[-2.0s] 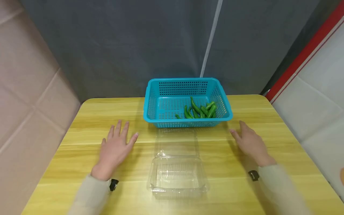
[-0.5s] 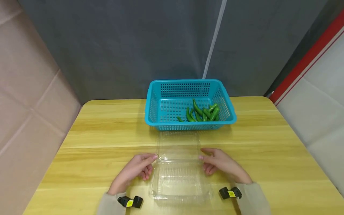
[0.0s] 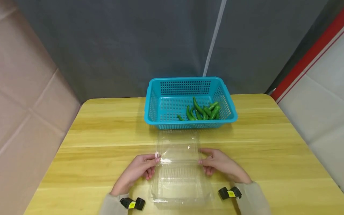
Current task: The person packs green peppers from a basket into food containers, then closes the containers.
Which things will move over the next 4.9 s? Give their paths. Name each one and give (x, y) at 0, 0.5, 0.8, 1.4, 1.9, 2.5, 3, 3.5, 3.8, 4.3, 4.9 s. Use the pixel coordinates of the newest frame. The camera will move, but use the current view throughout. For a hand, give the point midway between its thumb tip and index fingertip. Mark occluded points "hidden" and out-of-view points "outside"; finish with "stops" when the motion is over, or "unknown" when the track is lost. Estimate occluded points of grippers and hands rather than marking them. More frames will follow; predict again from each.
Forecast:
clear plastic clamshell container: (180, 168) (180, 170) (180, 170) (179, 168) (176, 161) (174, 153) (173, 147) (171, 145) (171, 145) (171, 144) (168, 144)
left hand: (159, 161) (159, 160) (159, 161) (158, 158) (157, 154) (155, 143) (154, 136) (152, 132) stops
right hand: (200, 158) (199, 159) (199, 161) (197, 158) (194, 153) (192, 145) (191, 140) (189, 137) (189, 137) (188, 137) (187, 135)

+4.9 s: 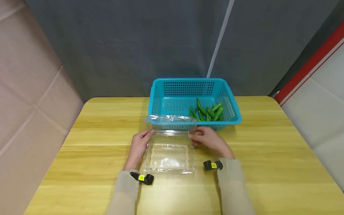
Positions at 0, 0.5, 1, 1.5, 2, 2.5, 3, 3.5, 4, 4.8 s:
right hand: (190, 136) (196, 135) (203, 133) (213, 114) (214, 108) (211, 107) (208, 110) (206, 110) (207, 112) (209, 110)

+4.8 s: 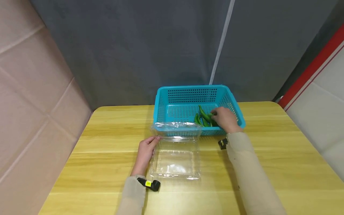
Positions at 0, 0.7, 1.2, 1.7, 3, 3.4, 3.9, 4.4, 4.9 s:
dark green pepper: (212, 117) (216, 111) (219, 106) (219, 108) (219, 117) (214, 122) (198, 134) (185, 141) (183, 144)
right hand: (212, 115) (215, 107) (218, 102) (218, 104) (219, 109) (211, 117) (192, 134) (179, 142) (178, 145)

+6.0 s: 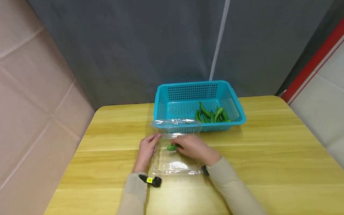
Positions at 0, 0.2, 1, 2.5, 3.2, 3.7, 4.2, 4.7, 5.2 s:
right hand: (174, 147) (174, 148) (176, 149) (173, 145) (176, 140) (179, 138) (185, 134) (191, 125) (199, 113)

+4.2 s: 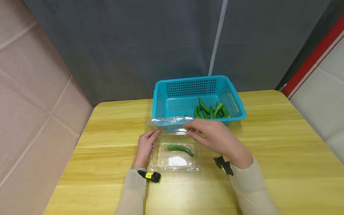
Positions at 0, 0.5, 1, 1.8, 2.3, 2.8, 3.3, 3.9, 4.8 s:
right hand: (186, 133) (191, 122) (199, 110) (205, 109) (208, 108) (210, 111) (212, 112) (217, 110) (218, 110)

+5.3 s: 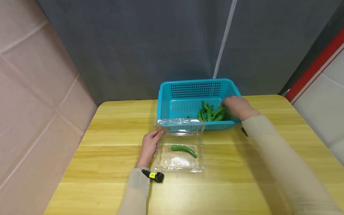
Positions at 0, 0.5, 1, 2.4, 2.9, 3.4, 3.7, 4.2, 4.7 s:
curved bright green pepper: (219, 111) (217, 107) (213, 103) (210, 109) (206, 113) (196, 128) (193, 134) (184, 144) (180, 148)
right hand: (226, 107) (223, 106) (218, 105) (215, 113) (211, 119) (200, 133) (197, 137) (187, 147) (184, 151)

